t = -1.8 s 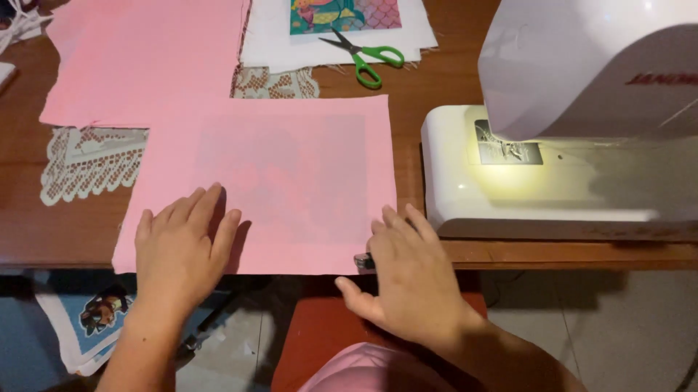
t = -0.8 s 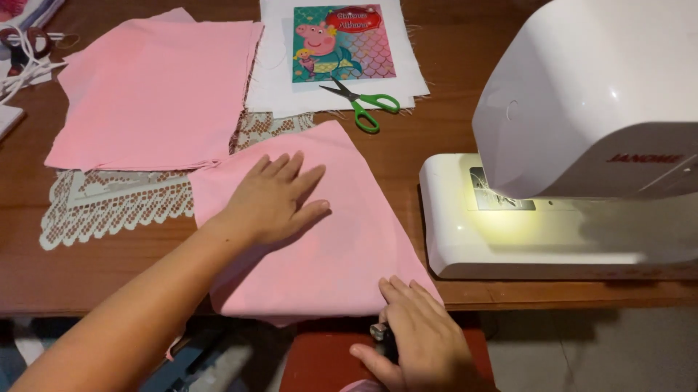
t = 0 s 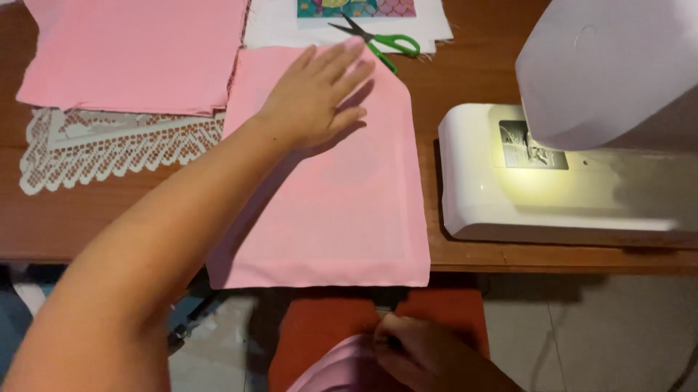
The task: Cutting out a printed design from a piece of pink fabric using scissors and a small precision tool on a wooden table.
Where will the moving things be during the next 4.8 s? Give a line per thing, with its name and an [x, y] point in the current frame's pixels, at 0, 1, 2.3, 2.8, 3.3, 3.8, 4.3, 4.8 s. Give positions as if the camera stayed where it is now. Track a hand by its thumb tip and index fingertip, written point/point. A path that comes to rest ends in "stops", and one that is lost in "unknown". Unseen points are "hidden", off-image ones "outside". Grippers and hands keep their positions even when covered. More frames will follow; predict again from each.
blue lighter: hidden [267, 292] [242, 290] [249, 291] [254, 291] [259, 292] [268, 293] [275, 293]
left hand: [362, 110]/[367, 65] [197, 119]/[193, 88] [142, 93]/[149, 95] [140, 93]/[146, 96] [138, 92]/[144, 96] [134, 93]/[143, 97] stops
right hand: [377, 354]/[373, 349] [255, 273]/[260, 305] [240, 271]/[230, 298] [244, 273]/[237, 298] [249, 271]/[242, 298] [256, 272]/[249, 299] [263, 272]/[257, 300] [272, 273]/[267, 301]

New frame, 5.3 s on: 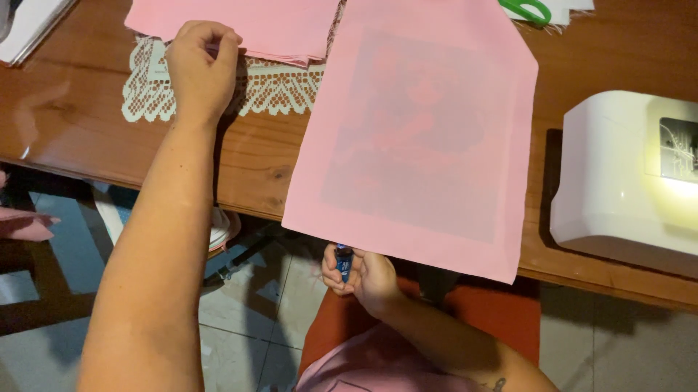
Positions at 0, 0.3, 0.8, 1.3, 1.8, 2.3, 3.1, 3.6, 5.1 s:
blue lighter: [344, 262] [348, 264] [356, 266] [361, 268] [369, 269] [374, 271] [387, 274] [395, 275] [417, 282]
left hand: [229, 35]/[238, 42] [228, 36]/[238, 43] [228, 37]/[237, 44] [227, 36]/[237, 46] [226, 37]/[237, 45] [226, 38]/[237, 46] [225, 39]/[236, 47] [224, 40]/[234, 47] [215, 43]/[228, 47]
right hand: [344, 241]/[335, 268] [350, 243]/[338, 269] [358, 246]/[346, 272] [362, 249]/[354, 274] [369, 254]/[360, 275] [376, 252]/[366, 279] [387, 261]/[378, 281] [395, 264]/[387, 283] [420, 274]/[409, 290]

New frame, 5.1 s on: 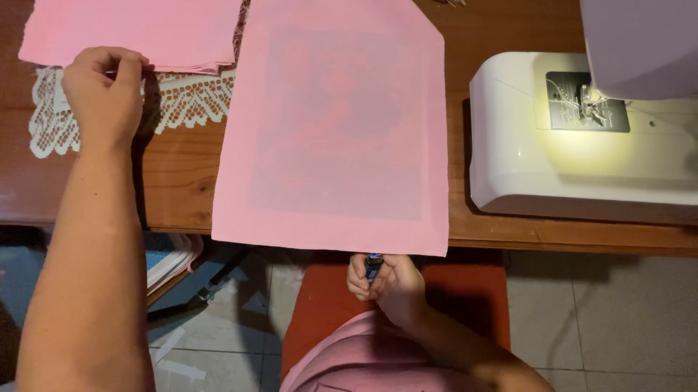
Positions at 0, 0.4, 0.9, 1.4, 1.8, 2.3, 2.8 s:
blue lighter: [373, 268] [380, 268] [388, 269] [396, 268] [404, 268] [415, 268] [423, 268]
right hand: [375, 259]/[366, 277] [383, 261]/[373, 276] [393, 261]/[381, 275] [403, 260]/[388, 274] [412, 260]/[397, 274] [424, 262]/[405, 274] [432, 262]/[415, 275]

